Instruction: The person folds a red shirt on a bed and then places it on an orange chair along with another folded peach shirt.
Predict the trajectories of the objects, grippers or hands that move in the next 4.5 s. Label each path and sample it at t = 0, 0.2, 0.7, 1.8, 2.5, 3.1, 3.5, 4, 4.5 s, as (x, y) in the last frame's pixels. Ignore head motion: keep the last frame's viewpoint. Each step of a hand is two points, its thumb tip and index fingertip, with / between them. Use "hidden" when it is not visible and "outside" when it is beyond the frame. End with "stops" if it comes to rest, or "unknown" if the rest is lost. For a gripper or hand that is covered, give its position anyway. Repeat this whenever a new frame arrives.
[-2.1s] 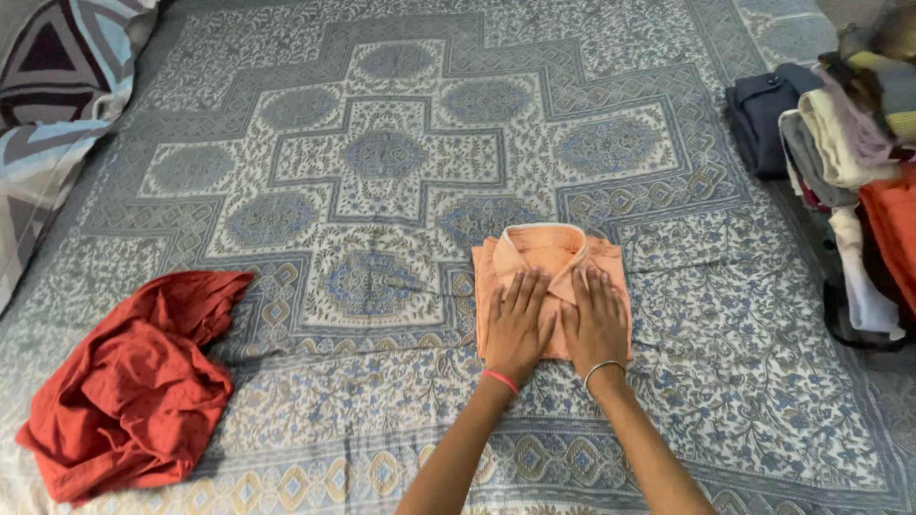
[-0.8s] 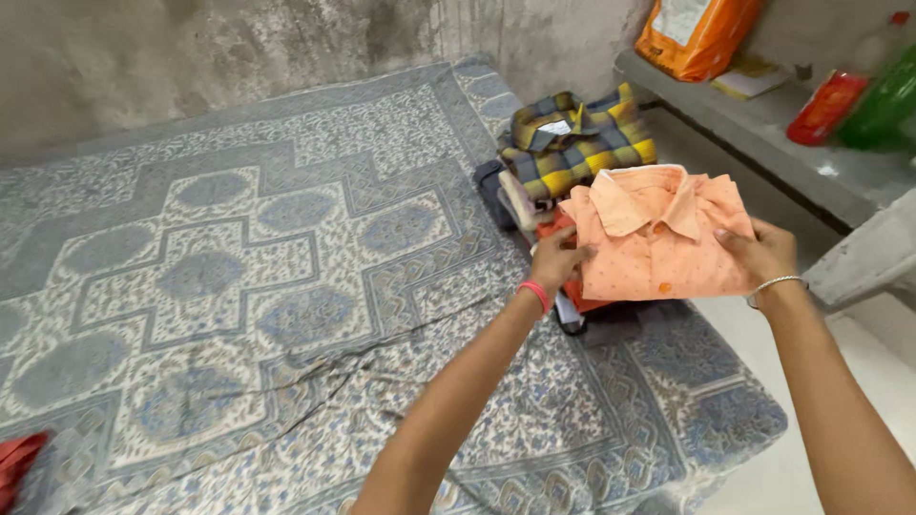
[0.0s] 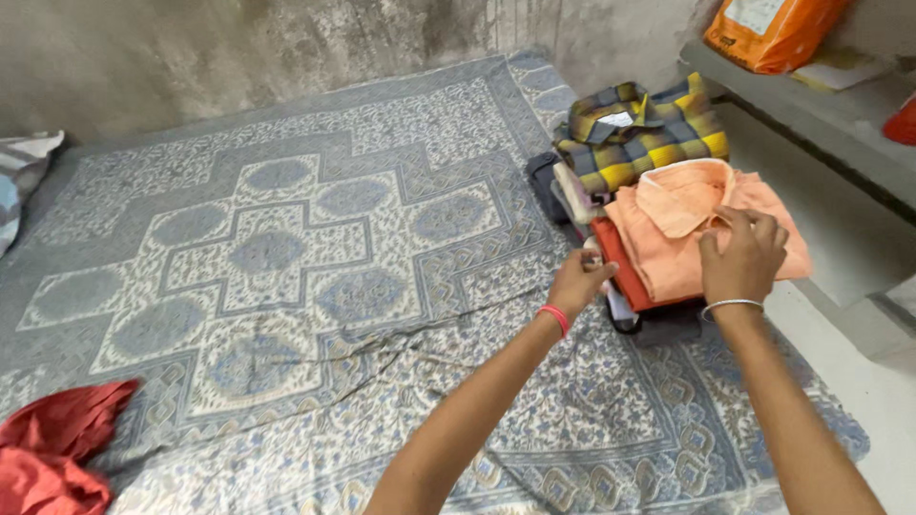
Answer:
peach collared shirt: (701, 233) (679, 241) stops
red dotted shirt: (50, 458) (50, 458) (50, 458) outside (384, 372) (268, 424) (177, 435) (132, 475) (252, 456)
left hand: (614, 266)/(599, 256) (572, 276)/(559, 261) (314, 373)/(311, 358) (235, 410)/(219, 362) (413, 338)/(376, 276) (299, 307)/(306, 315) (217, 335)/(204, 322) (304, 419)/(278, 381) (320, 341)/(330, 333)
right hand: (705, 235)/(719, 216) (600, 263)/(608, 241) (348, 354)/(343, 337) (278, 325)/(248, 321) (470, 264)/(472, 263) (463, 293)/(461, 293) (473, 228)/(471, 217) (348, 388)/(360, 379) (401, 284)/(388, 284)

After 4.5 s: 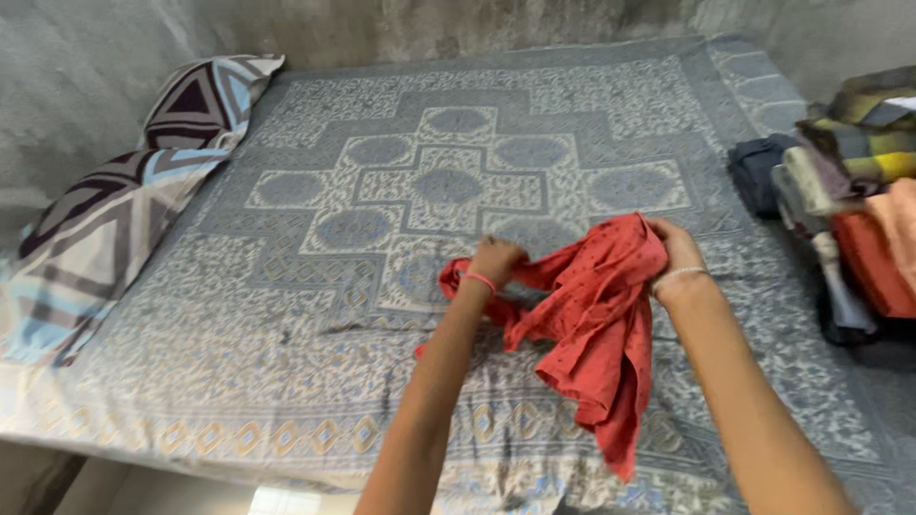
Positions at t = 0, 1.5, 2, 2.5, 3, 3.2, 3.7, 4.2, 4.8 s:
red dotted shirt: (590, 300) (607, 281) (606, 280) (609, 296) (602, 296) (600, 291) (594, 285) (592, 279) (571, 258)
left hand: (520, 262)/(529, 258) (530, 290)/(538, 265) (549, 256)/(549, 257) (558, 262)/(563, 266) (562, 267)/(569, 270) (564, 267)/(571, 270) (563, 269)/(560, 265) (553, 272)/(547, 271) (491, 192)/(485, 195)
right hand: (645, 220)/(628, 218) (634, 262)/(642, 259) (597, 246)/(586, 232) (583, 266)/(584, 257) (577, 269)/(579, 256) (579, 265)/(580, 257) (571, 267)/(573, 262) (560, 259)/(562, 249) (625, 305)/(617, 272)

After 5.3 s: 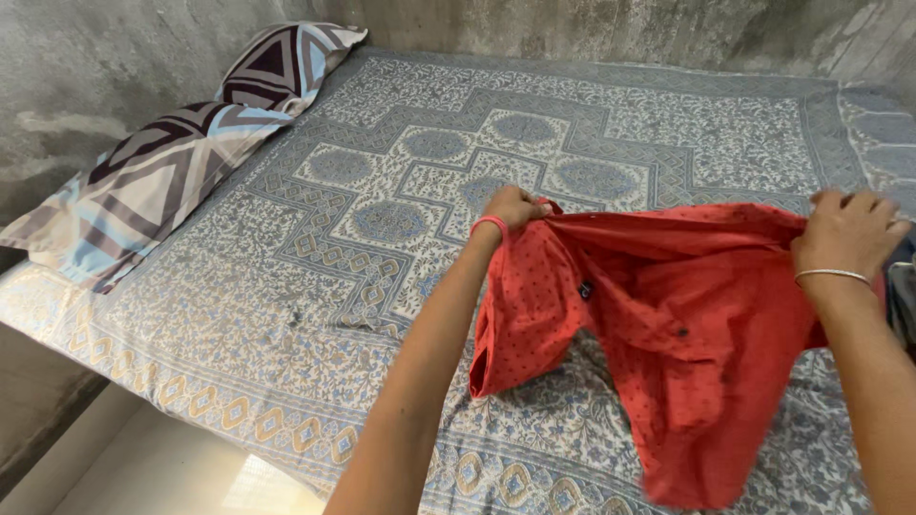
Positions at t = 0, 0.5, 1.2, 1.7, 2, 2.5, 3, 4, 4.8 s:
red dotted shirt: (666, 308) (622, 327) (609, 329) (614, 332) (618, 332) (626, 338) stops
left hand: (547, 209)/(535, 213) (476, 260)/(469, 258) (499, 319)/(495, 315) (514, 311)/(508, 307) (529, 314)/(527, 310) (539, 313)/(518, 297) (536, 316)/(532, 292) (540, 310)/(544, 304) (499, 296)/(500, 289)
right hand: (814, 229)/(824, 209) (627, 368)/(628, 332) (538, 277)/(536, 272) (527, 289)/(526, 282) (532, 286)/(536, 279) (551, 312)/(548, 302) (548, 322)/(550, 309) (553, 316)/(557, 311) (572, 331)/(575, 318)

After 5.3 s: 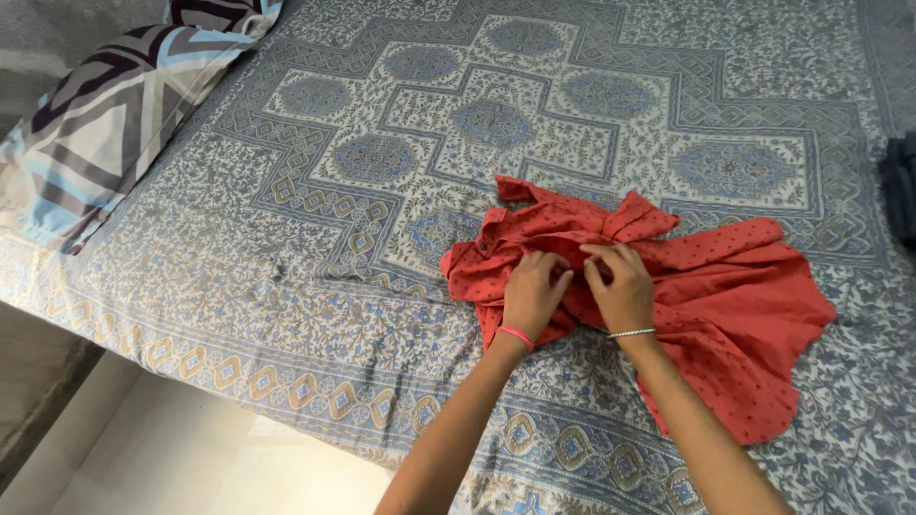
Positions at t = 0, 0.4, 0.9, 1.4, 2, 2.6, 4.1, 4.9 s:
left hand: (570, 274)/(563, 268) (551, 284)/(547, 278) (548, 284)/(545, 276) (546, 282)/(531, 266) (549, 286)/(554, 269) (551, 287)/(555, 273) (602, 306)/(589, 299) (611, 305)/(599, 302)
right hand: (588, 262)/(586, 247) (573, 237)/(574, 228) (562, 279)/(572, 277) (555, 285)/(561, 274) (561, 286)/(570, 279) (564, 287)/(570, 279) (619, 295)/(625, 289) (627, 302)/(632, 295)

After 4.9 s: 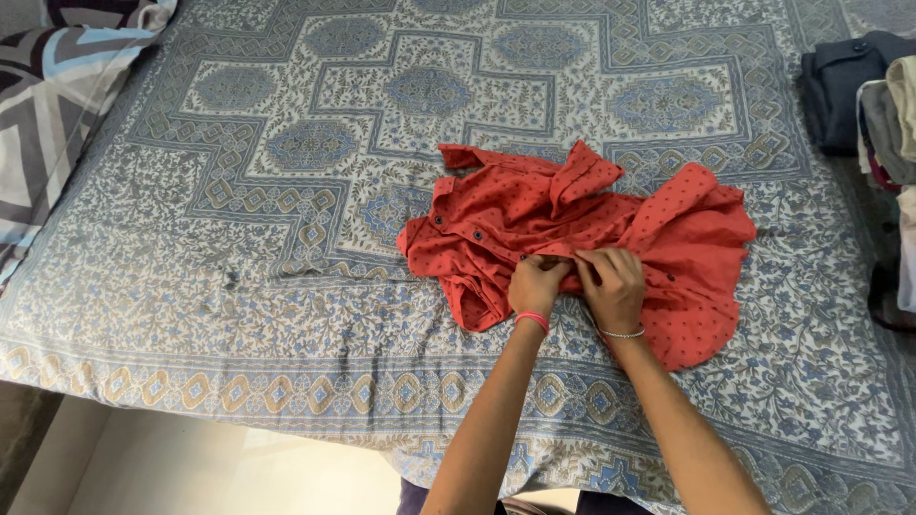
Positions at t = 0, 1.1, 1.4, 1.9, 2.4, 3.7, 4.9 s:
left hand: (567, 264)/(556, 263) (561, 262)/(551, 261) (558, 263)/(551, 260) (561, 274)/(572, 248) (564, 268)/(561, 262) (566, 252)/(586, 232) (575, 270)/(566, 257)
right hand: (580, 258)/(584, 251) (572, 266)/(575, 252) (573, 265)/(578, 249) (573, 266)/(585, 256) (576, 266)/(586, 262) (648, 224)/(654, 217) (616, 280)/(626, 264)

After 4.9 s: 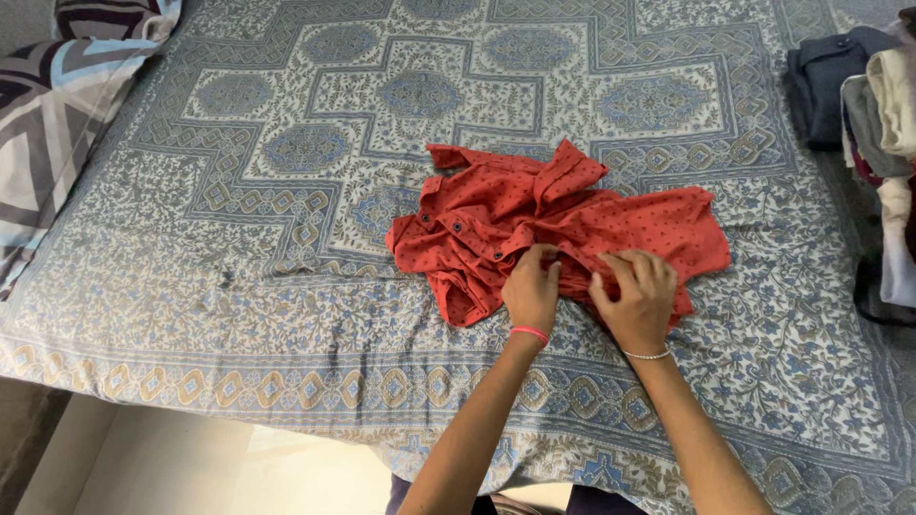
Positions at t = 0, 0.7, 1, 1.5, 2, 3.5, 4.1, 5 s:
left hand: (559, 264)/(551, 252) (579, 248)/(568, 241) (577, 248)/(557, 245) (572, 248)/(568, 222) (579, 252)/(588, 235) (589, 272)/(583, 269) (594, 265)/(591, 259) (611, 264)/(593, 251)
right hand: (598, 272)/(607, 256) (593, 245)/(593, 232) (589, 252)/(587, 241) (588, 254)/(592, 242) (597, 248)/(602, 244) (615, 264)/(622, 258) (610, 270)/(616, 259) (623, 271)/(632, 256)

